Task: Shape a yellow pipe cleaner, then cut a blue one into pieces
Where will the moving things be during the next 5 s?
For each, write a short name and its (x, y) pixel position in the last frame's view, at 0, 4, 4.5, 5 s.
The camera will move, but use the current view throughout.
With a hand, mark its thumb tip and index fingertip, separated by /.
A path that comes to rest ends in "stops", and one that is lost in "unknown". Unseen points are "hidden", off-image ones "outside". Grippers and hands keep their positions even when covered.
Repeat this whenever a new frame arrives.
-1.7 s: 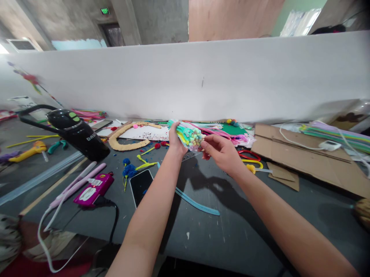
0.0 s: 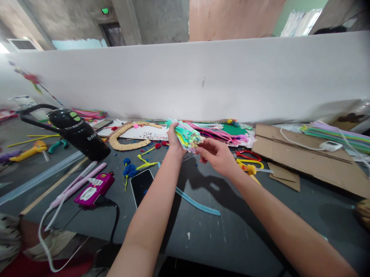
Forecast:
bundle of multicolored pipe cleaners: (185, 134) hidden hidden (193, 127)

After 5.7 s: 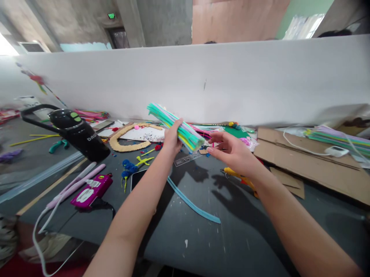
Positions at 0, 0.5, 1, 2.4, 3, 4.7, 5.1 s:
bundle of multicolored pipe cleaners: (176, 126) (178, 123) (171, 118) (179, 114) (164, 119) (199, 113) (212, 122)
yellow pipe cleaner: hidden hidden hidden (183, 117) (186, 137) (230, 77) (208, 97)
left hand: (183, 119)/(179, 124) (182, 109)/(181, 114) (183, 115)/(176, 116) (196, 122)/(179, 108) (177, 121)/(163, 114) (209, 120)/(198, 117) (195, 132)/(192, 124)
right hand: (208, 149)/(208, 137) (207, 146)/(208, 141) (207, 147)/(207, 148) (211, 145)/(212, 149) (220, 168)/(225, 172) (265, 122)/(266, 126) (241, 134)/(244, 139)

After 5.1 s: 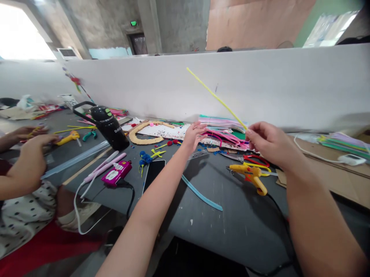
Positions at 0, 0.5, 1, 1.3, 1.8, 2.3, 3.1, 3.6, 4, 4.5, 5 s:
yellow pipe cleaner: (219, 99) (190, 155) (202, 185) (204, 196) (197, 193) (197, 193) (175, 246) outside outside outside outside
left hand: (205, 130)/(203, 123) (190, 147)/(191, 148) (189, 175)/(188, 174) (193, 187)/(190, 184) (194, 190)/(193, 189) (193, 188)/(192, 192) (181, 250)/(188, 224) outside unknown
right hand: (246, 133)/(248, 137) (230, 182)/(234, 185) (242, 201)/(243, 200) (244, 210)/(242, 202) (239, 210)/(238, 206) (241, 207)/(241, 207) outside outside outside outside outside

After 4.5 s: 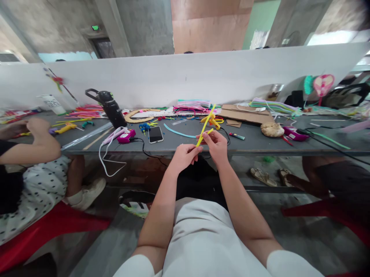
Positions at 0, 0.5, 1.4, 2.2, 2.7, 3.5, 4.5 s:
left hand: (203, 148)/(199, 157) (204, 147)/(200, 160) (203, 150)/(202, 151) (200, 146)/(200, 149) (200, 150)/(198, 156) (201, 148)/(203, 154) (197, 148)/(200, 151)
right hand: (204, 134)/(203, 135) (204, 134)/(204, 137) (201, 136)/(203, 139) (200, 143)/(197, 142) (198, 145)/(195, 144) (198, 141)/(200, 140) (197, 141)/(195, 137)

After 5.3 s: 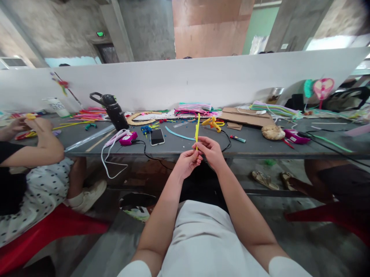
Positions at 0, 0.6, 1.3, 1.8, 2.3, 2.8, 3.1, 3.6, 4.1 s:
yellow pipe cleaner: (197, 138) (197, 138) (195, 142) (197, 144) (196, 147) (188, 146) stops
left hand: (199, 152)/(201, 154) (199, 151)/(201, 153) (200, 154)/(201, 155) (201, 154)/(201, 156) (199, 152)/(200, 153) (191, 147)/(191, 147) (189, 146)/(189, 146) (192, 147)/(191, 148) (192, 148)/(192, 149)
right hand: (197, 144)/(196, 139) (196, 142)/(196, 138) (196, 148)/(195, 145) (199, 150)/(196, 143) (200, 149)/(202, 141) (195, 148)/(195, 147) (195, 150)/(192, 149) (193, 147)/(191, 149) (193, 150)/(188, 150)

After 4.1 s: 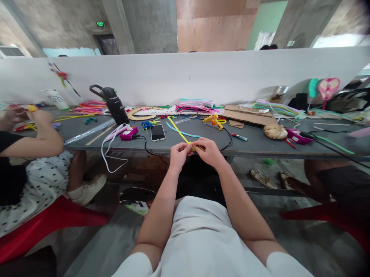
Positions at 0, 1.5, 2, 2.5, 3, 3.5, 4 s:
yellow pipe cleaner: (187, 142) (185, 137) (195, 134) (196, 133) (191, 133) stops
left hand: (194, 144)/(193, 146) (194, 141)/(193, 139) (201, 138)/(204, 135) (199, 141)/(199, 141) (195, 136)/(195, 138) stops
right hand: (195, 146)/(189, 147) (194, 147)/(192, 151) (199, 146)/(196, 149) (197, 146)/(197, 152) (196, 146)/(195, 143) (197, 145)/(193, 135) (199, 138)/(196, 140)

